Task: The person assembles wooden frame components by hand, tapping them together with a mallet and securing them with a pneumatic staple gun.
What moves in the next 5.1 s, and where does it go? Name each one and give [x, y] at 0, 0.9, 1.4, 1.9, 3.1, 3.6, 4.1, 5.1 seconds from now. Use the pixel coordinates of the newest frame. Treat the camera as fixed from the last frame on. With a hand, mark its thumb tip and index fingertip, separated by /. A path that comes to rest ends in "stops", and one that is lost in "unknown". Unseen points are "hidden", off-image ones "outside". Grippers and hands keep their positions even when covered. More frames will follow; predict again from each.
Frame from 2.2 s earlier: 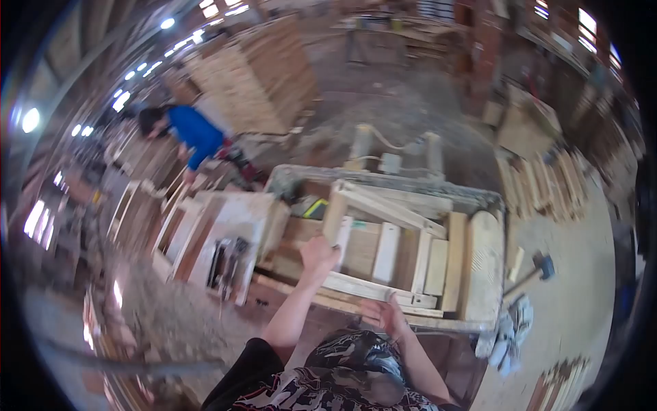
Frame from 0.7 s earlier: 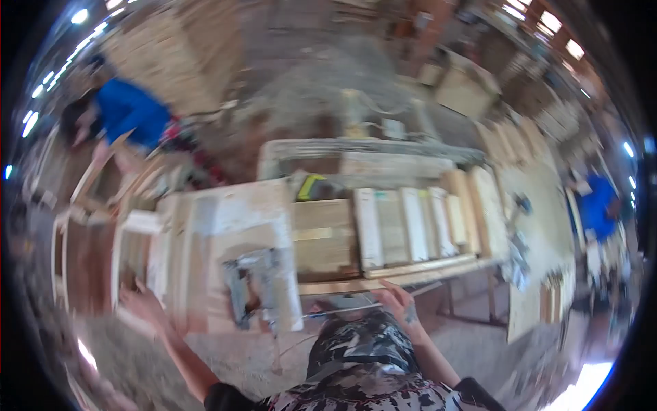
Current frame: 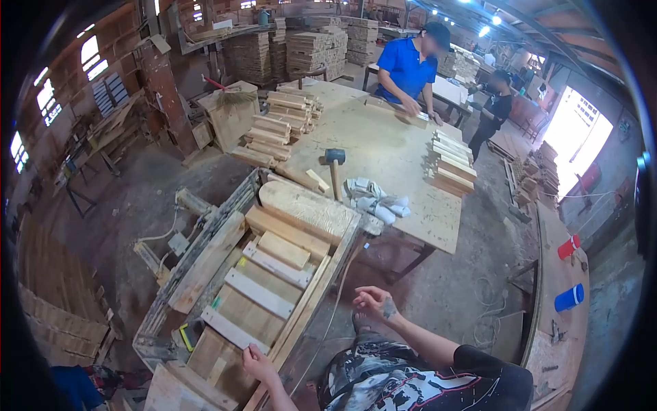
left hand: [251, 345]/[253, 347] [276, 307]/[273, 319] unknown
right hand: [363, 293]/[357, 291] [418, 205]/[418, 203] unknown

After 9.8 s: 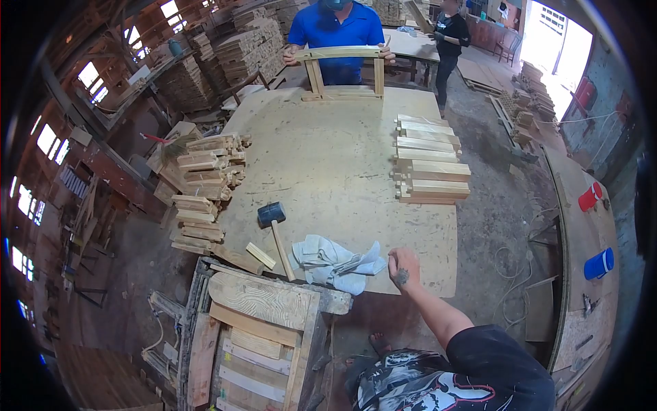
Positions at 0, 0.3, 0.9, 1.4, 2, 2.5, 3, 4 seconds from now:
light wooden frame: [344, 73] [344, 73] [344, 73] [344, 73] [344, 73] [344, 73] [344, 73] [315, 160]
left hand: [271, 403]/[269, 408] [272, 403]/[269, 408] [273, 404]/[270, 409] [273, 404]/[269, 408] [271, 404]/[269, 409] [271, 404]/[269, 407] [270, 406]/[271, 407] [289, 325]/[302, 328]
right hand: [393, 259]/[393, 255] [394, 259]/[394, 255] [393, 259]/[393, 255] [393, 259]/[393, 255] [393, 259]/[393, 255] [393, 259]/[393, 255] [393, 264]/[393, 259] [377, 198]/[368, 190]

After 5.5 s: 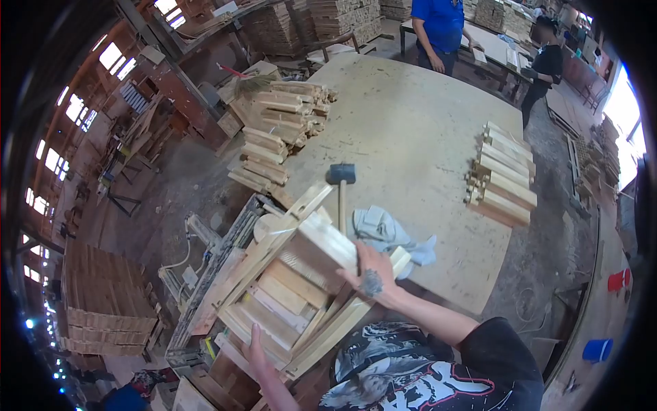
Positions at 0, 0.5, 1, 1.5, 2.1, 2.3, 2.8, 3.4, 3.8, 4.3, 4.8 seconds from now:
light wooden frame: [306, 288] [230, 362] [238, 350] [248, 339] [257, 332] stops
rubber mallet with wooden handle: [342, 188] [342, 188] [342, 188] [342, 188] [342, 188] [342, 188] [342, 188] [342, 188] [341, 189] [299, 241] [185, 359]
left hand: [255, 330]/[247, 328] [215, 386]/[210, 383] [228, 368]/[228, 372] [231, 360]/[231, 365] outside outside outside [316, 401]/[324, 405] [327, 388]/[332, 389] [281, 350]/[286, 345] [192, 349]/[204, 355]
right hand: [341, 272]/[357, 243] [254, 354]/[262, 331] [275, 357]/[267, 336] [272, 367]/[269, 349] [348, 324]/[349, 324] [398, 287]/[403, 290] [397, 274]/[396, 275] [381, 281]/[391, 282] [337, 216]/[351, 200] [300, 281]/[300, 277] [314, 334]/[317, 305]

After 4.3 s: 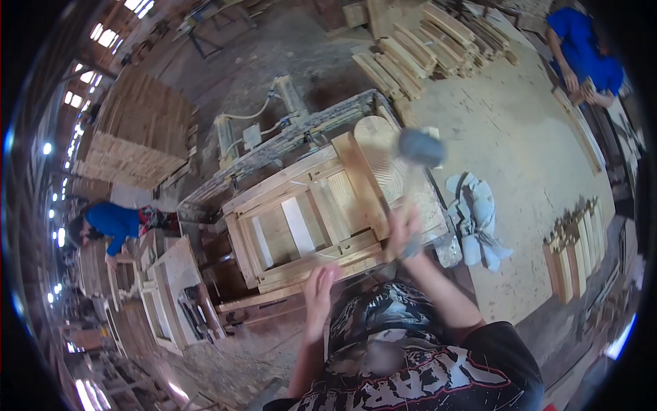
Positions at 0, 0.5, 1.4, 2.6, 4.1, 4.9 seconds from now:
rubber mallet with wooden handle: [415, 170] [207, 231] [293, 244] [223, 298] [460, 182] [464, 184]
gray pneumatic staple gun: [196, 311] [196, 311] [196, 311] [196, 311] [188, 298] [222, 233]
left hand: [329, 273]/[335, 269] [223, 224]/[233, 235] [287, 239]/[282, 239] [220, 276]/[220, 277] [195, 302]/[189, 303] [223, 229]/[225, 233]
right hand: [395, 212]/[397, 208] [364, 269]/[389, 244] [359, 278]/[392, 255] [360, 275]/[390, 251] [416, 207]/[426, 200] [364, 226]/[368, 218]

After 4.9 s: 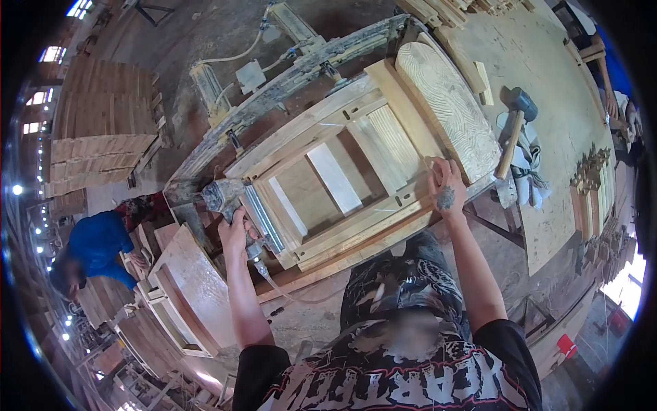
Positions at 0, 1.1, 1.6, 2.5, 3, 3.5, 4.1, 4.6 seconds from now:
gray pneumatic staple gun: [238, 211] [385, 126] [381, 141] [425, 201] [384, 222] [281, 271] [283, 273] [198, 298]
left hand: [243, 207]/[246, 210] [362, 128]/[359, 136] [351, 151]/[343, 159] [393, 220]/[379, 215] [351, 244]/[340, 236] [264, 284]/[259, 269] [265, 286]/[262, 266] [214, 301]/[205, 297]
right hand: [434, 172]/[437, 161] [439, 174]/[442, 167] [439, 175]/[442, 166] [441, 177]/[445, 173] [441, 175]/[443, 172] [432, 175]/[434, 171] [432, 175]/[432, 171] [454, 182]/[456, 175]

